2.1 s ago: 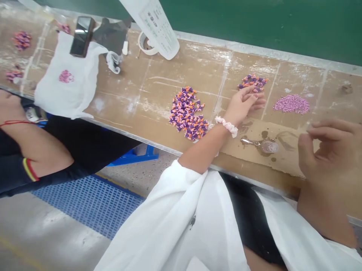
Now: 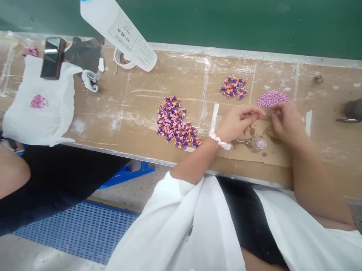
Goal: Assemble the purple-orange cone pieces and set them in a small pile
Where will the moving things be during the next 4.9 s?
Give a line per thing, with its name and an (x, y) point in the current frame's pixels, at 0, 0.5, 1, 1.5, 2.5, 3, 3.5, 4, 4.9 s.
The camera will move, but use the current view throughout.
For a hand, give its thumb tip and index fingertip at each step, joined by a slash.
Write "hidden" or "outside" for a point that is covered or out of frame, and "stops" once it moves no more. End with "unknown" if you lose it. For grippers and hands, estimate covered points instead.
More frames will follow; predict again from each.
purple-orange cone piece: (260, 117) (260, 118) (260, 118) (276, 131) (279, 132) (278, 131) (276, 130) (269, 126) (267, 122)
thin wooden toothpick: (268, 108) hidden hidden hidden hidden hidden hidden (275, 128) (274, 128)
left hand: (260, 117)/(264, 118) (263, 118)/(263, 119) (261, 119)/(263, 119) (284, 132)/(276, 133) (278, 133)/(278, 133) (279, 131)/(277, 132) (275, 132)/(274, 134) (272, 122)/(272, 123) (276, 119)/(266, 119)
right hand: (272, 115)/(270, 111) (272, 116)/(270, 107) (270, 115)/(265, 105) (280, 131)/(288, 114) (276, 137)/(295, 122) (278, 135)/(290, 124) (275, 136)/(284, 127) (277, 136)/(283, 126) (276, 135)/(280, 132)

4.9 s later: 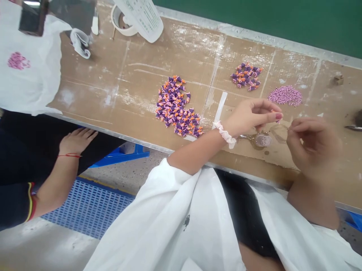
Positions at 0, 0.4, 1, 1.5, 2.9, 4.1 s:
purple-orange cone piece: (279, 119) (287, 128) (286, 129) (289, 128) (290, 130) (289, 132)
thin wooden toothpick: (284, 126) (293, 131) (291, 132) hidden hidden hidden
left hand: (291, 117)/(278, 115) (298, 126)/(286, 125) (298, 128)/(284, 124) (297, 124)/(287, 127) (303, 130)/(301, 125) (300, 131)/(300, 129)
right hand: (284, 134)/(291, 131) (288, 135)/(300, 140) (284, 137)/(295, 142) (287, 134)/(293, 134) (286, 139)/(302, 133) (285, 139)/(301, 135)

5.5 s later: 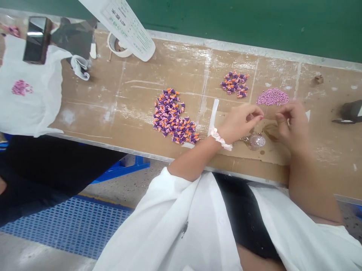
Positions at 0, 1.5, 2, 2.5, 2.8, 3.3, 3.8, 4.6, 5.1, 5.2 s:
purple-orange cone piece: (261, 117) (281, 130) hidden hidden hidden hidden hidden hidden hidden hidden
purple-orange cone piece: hidden hidden hidden hidden hidden (195, 87) (241, 90) (257, 99) (259, 104) (258, 103)
thin wooden toothpick: (274, 113) hidden hidden hidden hidden hidden (266, 133) (280, 127) stops
left hand: (262, 117)/(263, 119) (278, 129)/(283, 131) (274, 128)/(282, 128) (219, 101)/(216, 98) (188, 110)/(179, 101) (195, 92)/(196, 92) (241, 87)/(240, 93) (257, 101)/(264, 100) (269, 107)/(254, 109) (271, 108)/(257, 110)
right hand: (276, 114)/(277, 116) (278, 132)/(292, 132) unknown

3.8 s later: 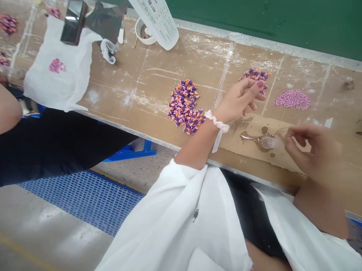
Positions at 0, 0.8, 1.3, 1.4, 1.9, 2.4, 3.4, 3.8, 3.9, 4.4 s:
purple-orange cone piece: (262, 87) (277, 98) (279, 103) (278, 103) (288, 127) (289, 132) (272, 103) (259, 88) hidden hidden
thin wooden toothpick: (281, 135) (298, 130) (297, 130) (297, 130) (295, 130) (294, 130) hidden hidden hidden hidden
left hand: (263, 84)/(260, 91) (278, 101)/(285, 101) (290, 107)/(273, 108) (292, 108)/(276, 110) (302, 120)/(283, 129) (305, 124)/(285, 131) (275, 95)/(271, 105) (255, 92)/(257, 89) (233, 101)/(235, 100) (201, 119)/(201, 117)
right hand: (285, 140)/(287, 134) (298, 134)/(311, 130) (302, 134)/(316, 129) (303, 134)/(319, 129) (293, 139)/(310, 134) (287, 139)/(298, 133) (294, 134)/(307, 123) (296, 129)/(299, 126) (298, 130)/(302, 121) (299, 132)/(300, 124)

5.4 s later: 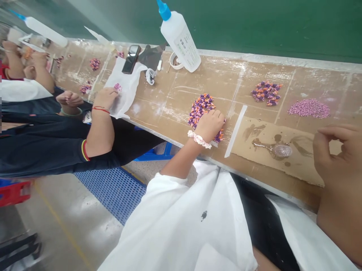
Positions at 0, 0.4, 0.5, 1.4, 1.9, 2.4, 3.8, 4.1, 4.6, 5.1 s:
purple-orange cone piece: hidden (227, 117) (239, 120) (295, 117) (286, 112) (296, 119) (308, 134) (309, 135) stops
left hand: (222, 122)/(220, 121) (225, 119)/(223, 121) (238, 121)/(235, 124) (302, 117)/(293, 121) (287, 108)/(284, 103) (302, 117)/(300, 118) (318, 132)/(307, 139) (312, 131)/(309, 139) (314, 135)/(314, 141) (319, 132)/(306, 140)
right hand: (317, 137)/(314, 133) (315, 135)/(313, 134) (312, 136)/(311, 132) (319, 127)/(321, 120) (320, 124)/(317, 121) (324, 124)/(325, 126) (308, 137)/(313, 133) (306, 138)/(313, 135) (313, 140)/(318, 138) (304, 141)/(315, 135)

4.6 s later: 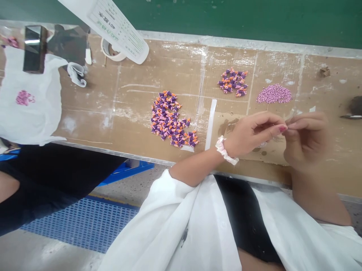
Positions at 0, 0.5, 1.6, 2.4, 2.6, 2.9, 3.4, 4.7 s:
purple-orange cone piece: (284, 129) (283, 129) (284, 133) (284, 132) (286, 133) (288, 135) (288, 136) (278, 124)
left hand: (287, 127)/(286, 132) (292, 126)/(280, 133) (285, 129)/(287, 131) (292, 134)/(283, 133) (292, 137)/(284, 133) (289, 134)/(288, 136) (288, 135)/(291, 138) (283, 122)/(277, 121)
right hand: (284, 130)/(289, 129) (277, 133)/(286, 127) (287, 132)/(288, 131) (281, 133)/(292, 131) (282, 134)/(302, 136) (283, 138)/(305, 139) (283, 139)/(302, 136) (286, 135)/(302, 143)

